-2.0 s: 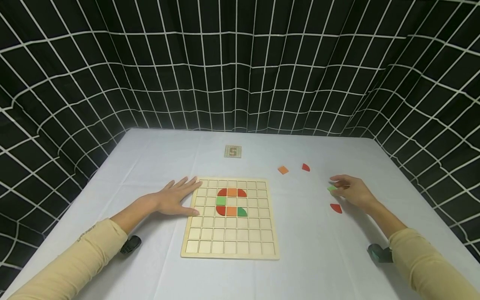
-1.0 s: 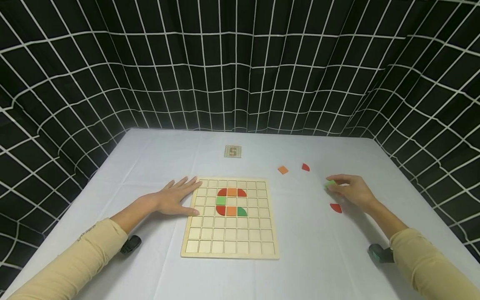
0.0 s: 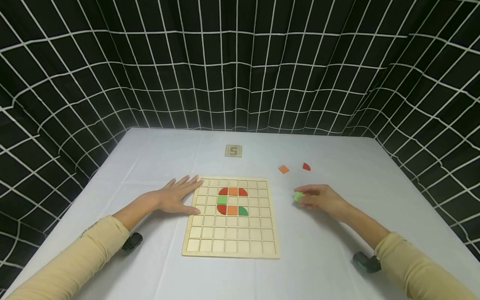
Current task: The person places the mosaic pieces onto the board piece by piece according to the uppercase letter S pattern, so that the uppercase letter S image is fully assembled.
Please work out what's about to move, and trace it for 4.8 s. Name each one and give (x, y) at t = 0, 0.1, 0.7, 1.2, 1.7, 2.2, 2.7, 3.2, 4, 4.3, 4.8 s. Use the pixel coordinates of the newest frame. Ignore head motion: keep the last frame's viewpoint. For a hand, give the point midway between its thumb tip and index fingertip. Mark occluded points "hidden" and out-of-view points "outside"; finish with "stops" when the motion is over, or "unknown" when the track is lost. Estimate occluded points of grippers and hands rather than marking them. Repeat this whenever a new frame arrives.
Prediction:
light green square tile: (299, 196) (296, 198) (282, 204) (271, 207) (258, 213) (251, 217) (247, 220) stops
right hand: (301, 196) (298, 197) (284, 204) (273, 208) (261, 214) (254, 218) (251, 219) (251, 217) (251, 215) (256, 209) (276, 193)

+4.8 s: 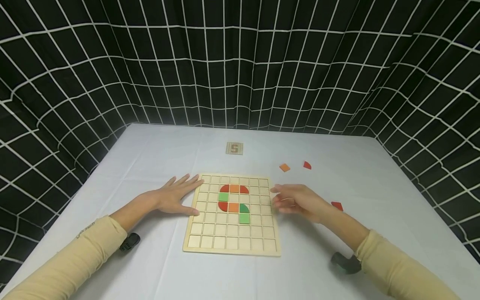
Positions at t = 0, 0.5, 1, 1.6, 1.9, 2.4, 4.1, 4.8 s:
red quarter-circle tile: (337, 205) (337, 205) (337, 205) (337, 205) (337, 205) (337, 204) (305, 204) (282, 210)
right hand: (278, 191) (301, 184) (322, 184) (339, 187) (342, 193) (339, 202) (304, 206) (282, 211)

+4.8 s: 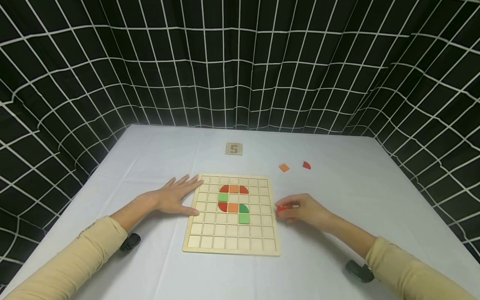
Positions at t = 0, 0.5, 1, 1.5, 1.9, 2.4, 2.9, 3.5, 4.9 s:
red quarter-circle tile: (281, 210) (268, 218) (261, 222) (254, 223) (249, 226) stops
right hand: (281, 211) (269, 219) (261, 222) (254, 225) (253, 224) (253, 224) (253, 222) (258, 207) (296, 160)

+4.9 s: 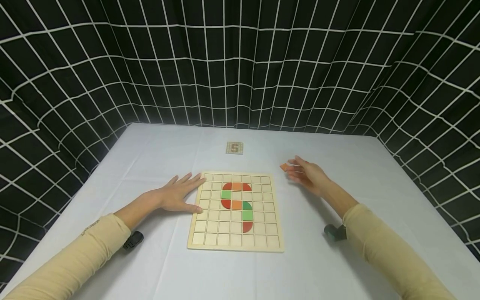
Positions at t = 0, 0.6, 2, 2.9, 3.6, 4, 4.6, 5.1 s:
orange square tile: (285, 167) (285, 167) (284, 167) (285, 168) (282, 176) (271, 188) (258, 197) (246, 206)
right hand: (297, 160) (297, 157) (287, 165) (286, 167) (284, 173) (273, 185) (260, 192) (247, 203)

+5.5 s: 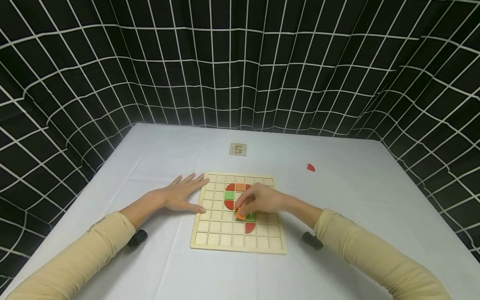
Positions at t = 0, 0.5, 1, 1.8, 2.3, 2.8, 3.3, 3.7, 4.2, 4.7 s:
orange square tile: (241, 214) (238, 223) (239, 227) stops
right hand: (242, 213) (239, 222) (240, 226) (240, 218) (251, 192) (273, 167) (301, 155) (315, 153) (321, 156) (315, 163)

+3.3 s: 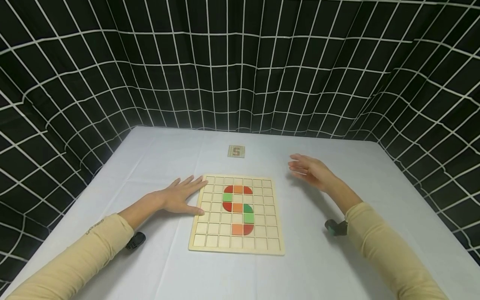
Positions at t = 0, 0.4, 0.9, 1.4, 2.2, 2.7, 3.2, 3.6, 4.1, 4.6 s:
red quarter-circle tile: (308, 169) (308, 169) (308, 169) (307, 169) (306, 168) (298, 168) (292, 169) (288, 173) (283, 175) (278, 173)
right hand: (298, 157) (313, 154) (318, 157) (312, 164) (310, 166) (302, 163) (296, 167) (293, 170) (287, 171) (283, 173)

